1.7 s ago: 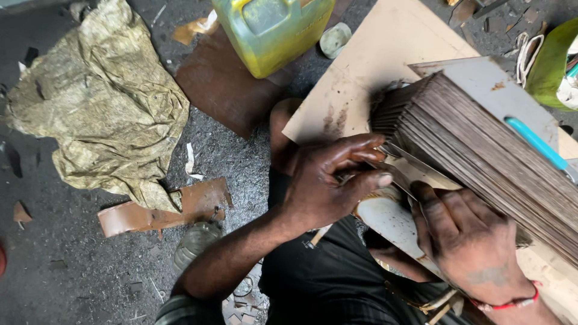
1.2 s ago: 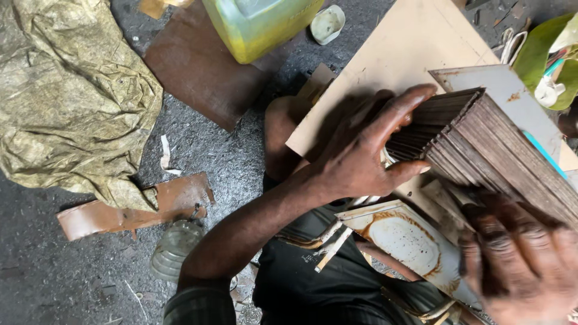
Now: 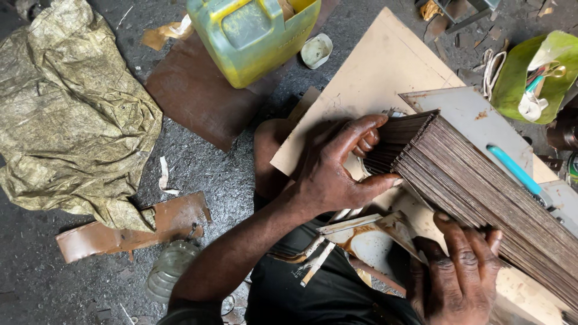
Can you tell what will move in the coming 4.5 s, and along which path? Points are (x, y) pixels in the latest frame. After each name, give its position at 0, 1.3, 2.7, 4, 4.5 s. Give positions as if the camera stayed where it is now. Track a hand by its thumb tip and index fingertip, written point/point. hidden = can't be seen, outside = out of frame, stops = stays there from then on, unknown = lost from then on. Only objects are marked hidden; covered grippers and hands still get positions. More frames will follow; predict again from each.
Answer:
notched steel lamination strip: (515, 275) (508, 265) (506, 282) (499, 285) (488, 281)
left hand: (395, 182)/(385, 117) (393, 185)/(381, 164) (331, 150)/(339, 153) (340, 171)/(324, 162) (335, 174)/(321, 162)
right hand: (412, 255)/(422, 241) (444, 213)/(452, 209) (529, 315)/outside (483, 305)/outside (481, 299)/(540, 316)

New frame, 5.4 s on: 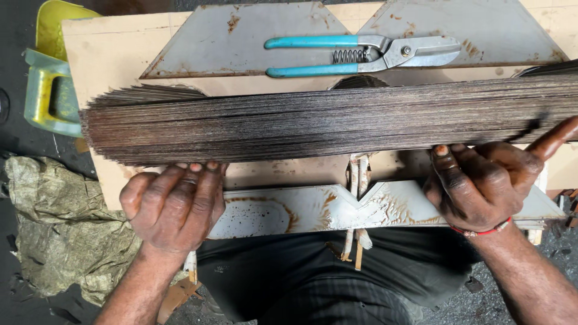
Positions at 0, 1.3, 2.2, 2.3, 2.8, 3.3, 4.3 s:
notched steel lamination strip with oval rust stain: (358, 213) (358, 213) (354, 208) (354, 210) (352, 222) (376, 192) (453, 158)
left hand: (213, 172)/(212, 168) (233, 161)/(208, 176) (314, 225)/(346, 187) (310, 225)/(344, 189) (308, 254)/(331, 214) (340, 204)/(392, 163) (565, 150)/outside
right hand: (432, 169)/(443, 165) (496, 153)/(506, 149) (382, 230)/(362, 192) (384, 230)/(359, 192) (421, 247)/(396, 218) (537, 197)/(540, 193) (520, 181)/(569, 148)

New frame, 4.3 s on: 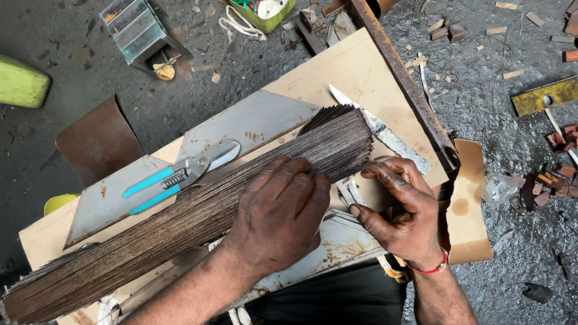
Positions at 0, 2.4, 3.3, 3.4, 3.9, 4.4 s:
notched steel lamination strip with oval rust stain: (230, 238) (243, 222) (230, 226) (230, 226) (223, 234) (228, 230)
left hand: (312, 195)/(322, 179) (175, 249)/(176, 256) (184, 246)/(178, 250) (183, 253)/(176, 257) (186, 272)/(178, 282) (192, 275)/(189, 271)
right hand: (351, 212)/(365, 172) (384, 175)/(383, 169) (370, 162)/(371, 157) (372, 162)/(372, 156) (344, 180)/(347, 176) (340, 181)/(344, 177)

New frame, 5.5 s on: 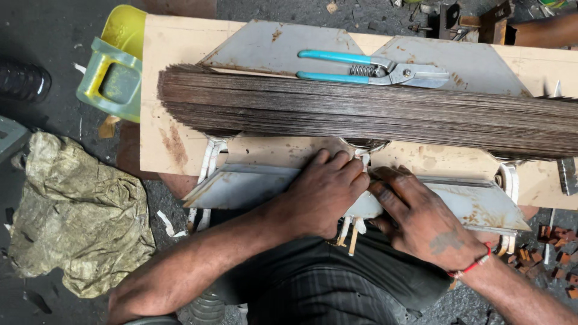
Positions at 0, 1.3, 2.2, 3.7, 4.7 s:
notched steel lamination strip: (359, 204) (312, 148) (331, 149) (311, 129) (361, 160)
left hand: (337, 218)/(361, 180) (236, 137)/(166, 82) (236, 137)/(175, 87) (220, 187)/(187, 138) (149, 137)/(157, 131)
right hand: (378, 225)/(369, 182) (288, 153)/(279, 132) (289, 170)/(281, 152) (230, 132)/(222, 121) (429, 176)/(451, 168)

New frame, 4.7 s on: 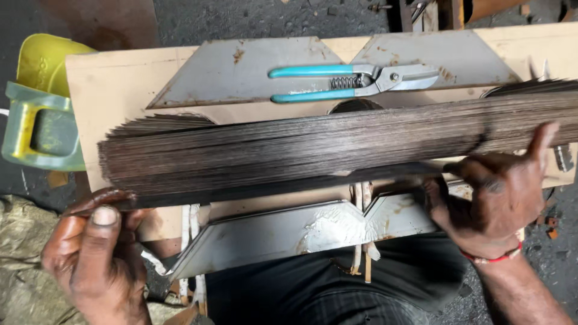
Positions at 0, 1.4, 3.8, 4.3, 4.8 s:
notched steel lamination strip: (364, 227) (364, 227) (364, 227) (364, 227) (355, 216)
left hand: (105, 212)/(114, 199) (174, 196)/(123, 197) (258, 177)/(254, 156) (281, 242)/(265, 208) (320, 238)/(331, 193)
right hand: (433, 181)/(457, 170) (447, 169)/(466, 161) (467, 184)/(502, 160) (422, 225)/(438, 185) (385, 236)/(369, 204)

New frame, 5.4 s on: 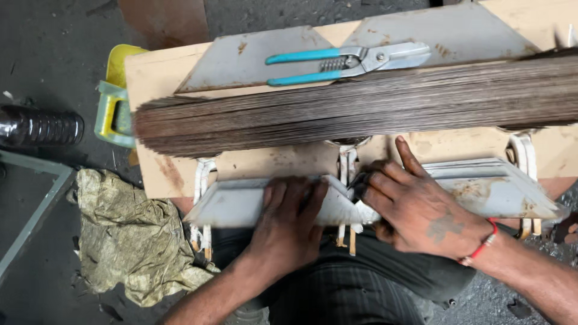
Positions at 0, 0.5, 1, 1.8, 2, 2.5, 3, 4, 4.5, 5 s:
notched steel lamination strip: (354, 212) (345, 183) (378, 141) (391, 142) (391, 143) (371, 143) (350, 139) stops
left hand: (319, 227)/(324, 183) (293, 208)/(323, 172) (471, 146)/(500, 129) (576, 144)/(576, 122) outside (446, 157)/(457, 136) (315, 153)/(316, 144) (318, 156)/(319, 148) (304, 166)/(306, 155) (302, 158)/(306, 154)
right hand: (382, 232)/(365, 199) (550, 213)/(549, 203) (542, 140)/(577, 134) (547, 138)/(571, 130) (542, 141)/(563, 134) outside (560, 140)/(563, 128) (539, 156)/(551, 145) (503, 145)/(519, 135) (496, 142)/(510, 135)

